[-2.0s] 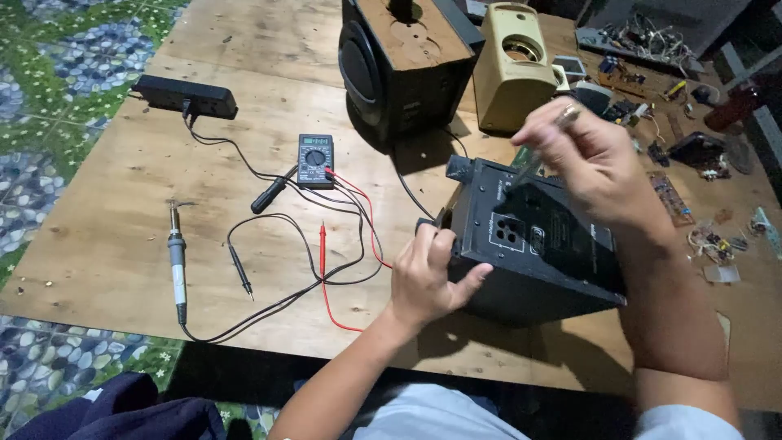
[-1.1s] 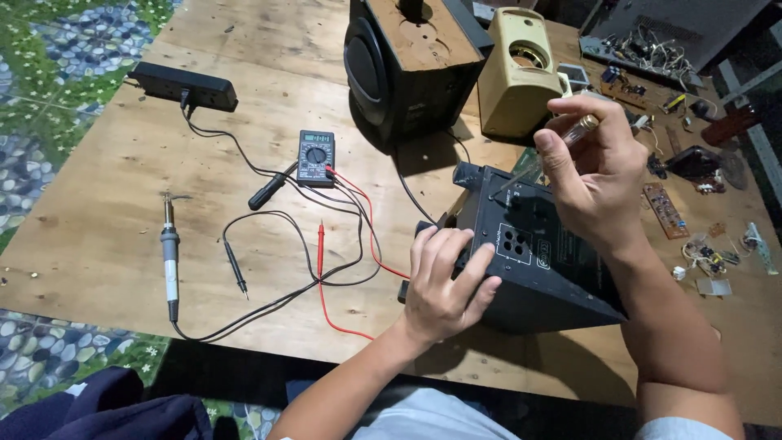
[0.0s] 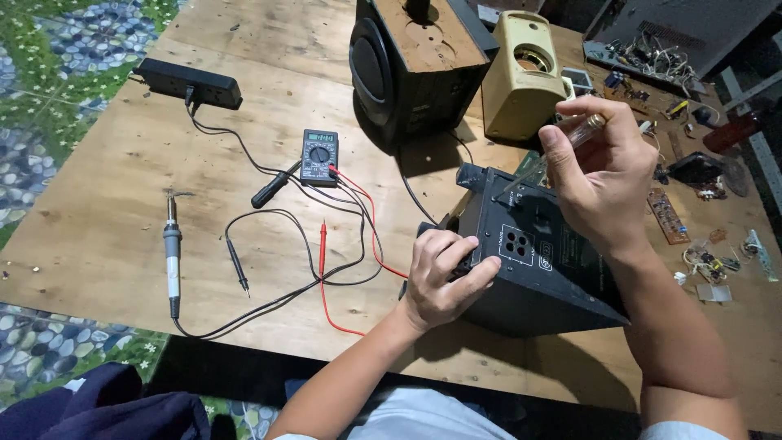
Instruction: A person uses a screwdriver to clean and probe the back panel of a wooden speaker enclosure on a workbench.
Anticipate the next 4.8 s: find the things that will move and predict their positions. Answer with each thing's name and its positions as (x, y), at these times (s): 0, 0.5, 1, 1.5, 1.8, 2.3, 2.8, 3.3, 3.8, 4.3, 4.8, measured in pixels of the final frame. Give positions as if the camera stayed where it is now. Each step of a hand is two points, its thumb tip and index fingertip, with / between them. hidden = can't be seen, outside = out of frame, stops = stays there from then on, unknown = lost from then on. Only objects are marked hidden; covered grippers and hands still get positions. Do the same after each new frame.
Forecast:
clear-handled screwdriver: (549, 158) (547, 156) (535, 153) (529, 155) (529, 154) (531, 155) (531, 153) (532, 151) (532, 150) (536, 150) hidden
right hand: (546, 127)/(561, 110) (544, 126)/(558, 108) (520, 149)/(525, 128) (527, 167)/(529, 142) (524, 157)/(532, 137) (528, 173)/(536, 138) (527, 160)/(535, 137) (530, 171)/(530, 142) (530, 151)/(540, 126) (539, 162)/(529, 127) (513, 185)/(507, 175)

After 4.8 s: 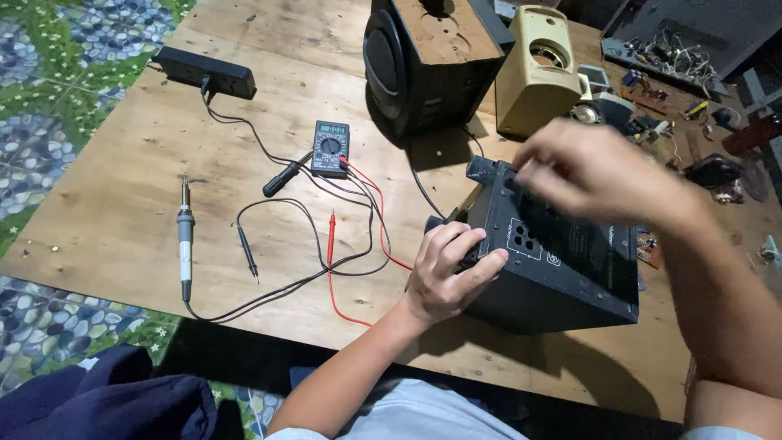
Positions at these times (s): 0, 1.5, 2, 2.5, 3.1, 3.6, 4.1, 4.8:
clear-handled screwdriver: hidden (554, 194) (553, 189) (557, 185) (558, 183) (555, 183) (545, 184) (543, 181)
right hand: (525, 180)/(518, 170) (558, 178)/(547, 157) (535, 192)/(561, 138) (534, 187)/(563, 136) (530, 188)/(564, 136) (524, 186)/(562, 135) (525, 196)/(531, 150) (540, 172)/(556, 158)

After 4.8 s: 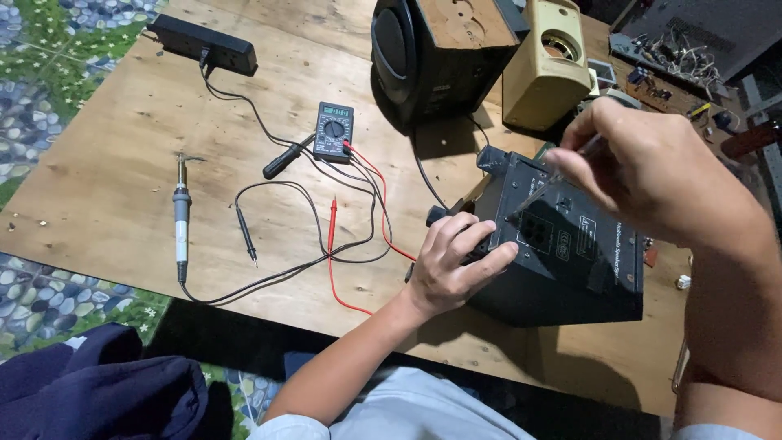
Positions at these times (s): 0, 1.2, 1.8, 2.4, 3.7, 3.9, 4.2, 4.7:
clear-handled screwdriver: (557, 175) (562, 177) (565, 180) (563, 181) (535, 215) (536, 214) hidden hidden
black speaker enclosure with labelled back panel: (552, 242) (550, 242) (551, 241) (551, 239) (565, 237) (568, 237) stops
left hand: (503, 250)/(513, 247) (502, 251)/(512, 248) (503, 248)/(512, 246) (501, 253)/(513, 247) (502, 265)/(509, 249) stops
right hand: (555, 165)/(573, 151) (560, 178)/(577, 149) (566, 182)/(580, 153) (571, 176)/(556, 150) (509, 224)/(504, 218) (511, 220)/(504, 212) (514, 219)/(512, 217) (514, 224)/(506, 220)

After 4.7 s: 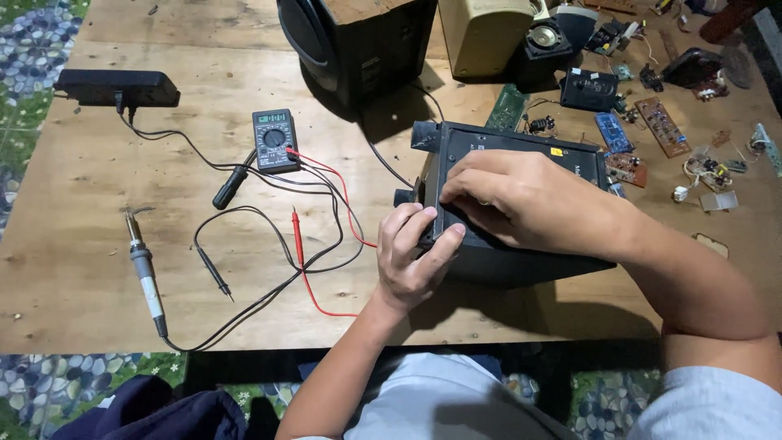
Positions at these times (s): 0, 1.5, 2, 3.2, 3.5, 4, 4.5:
clear-handled screwdriver: hidden hidden hidden hidden (630, 169) (640, 143) (561, 156)
black speaker enclosure with labelled back panel: (510, 208) (514, 204) (506, 212) (498, 206) (495, 206) (486, 208) (482, 198)
left hand: (459, 245)/(462, 229) (450, 235)/(460, 232) (458, 247)/(463, 231) (344, 135)/(355, 107) (412, 97)/(415, 66) (444, 141)/(452, 99) (367, 92)/(366, 79)
right hand: (461, 204)/(451, 203) (608, 251)/(612, 244) (593, 240)/(588, 225) (559, 237)/(556, 219) (642, 153)/(630, 135) (656, 140)/(642, 99) (581, 138)/(557, 113)

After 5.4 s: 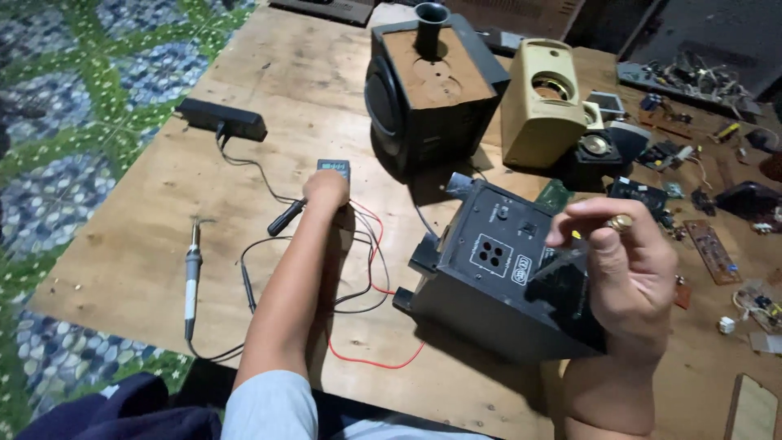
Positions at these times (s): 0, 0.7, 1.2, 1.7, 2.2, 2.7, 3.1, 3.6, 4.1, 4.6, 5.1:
clear-handled screwdriver: (580, 249) (593, 245) (547, 243) (537, 242) (538, 241) (530, 240) (520, 250) (515, 276) (510, 262) (503, 266) (675, 284)
left hand: (338, 191)/(333, 187) (331, 153)/(321, 170) (443, 234)/(451, 230) (443, 252)/(464, 224) stops
right hand: (599, 232)/(574, 213) (609, 219)/(575, 198) (543, 232)/(544, 197) (539, 225)/(545, 194) (536, 225)/(543, 196) (526, 235)/(519, 201) (534, 249)/(513, 229) (488, 284)/(479, 273) (481, 285)/(491, 274) (483, 283)/(499, 273) (651, 280)/(662, 287)

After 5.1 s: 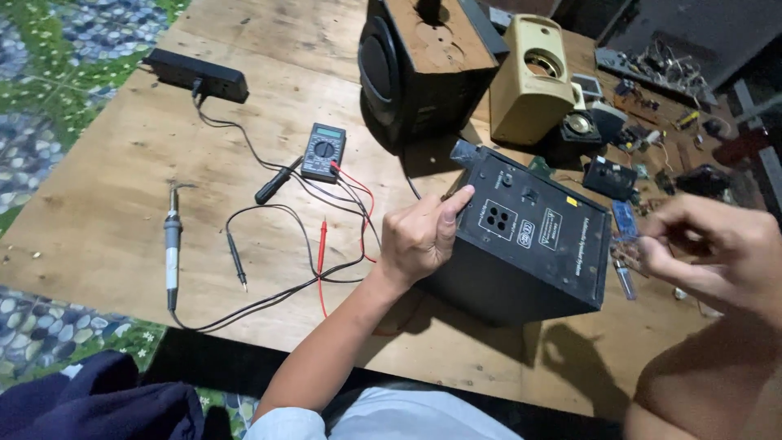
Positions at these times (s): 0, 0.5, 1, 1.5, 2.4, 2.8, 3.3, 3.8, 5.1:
clear-handled screwdriver: (660, 244) (621, 329) (616, 326) (671, 333) (736, 274) (657, 256) (643, 253) (639, 248) (628, 245)
black speaker enclosure with labelled back panel: (516, 238) (526, 231) (529, 231) (527, 231) (538, 230) (524, 235) stops
left hand: (447, 210)/(469, 185) (442, 213)/(466, 188) (438, 211)/(463, 187) (436, 211)/(460, 187) (488, 230)/(490, 190) (533, 281)/(522, 220) (527, 270)/(516, 223) (518, 263)/(514, 226) (516, 258)/(516, 227)
right hand: (639, 242)/(648, 247) (599, 331)/(603, 341) (593, 323)/(590, 330) (651, 325)/(658, 307) outside (719, 238)/(706, 214) (681, 230)/(671, 210) (637, 222)/(653, 207) (620, 246)/(641, 229)

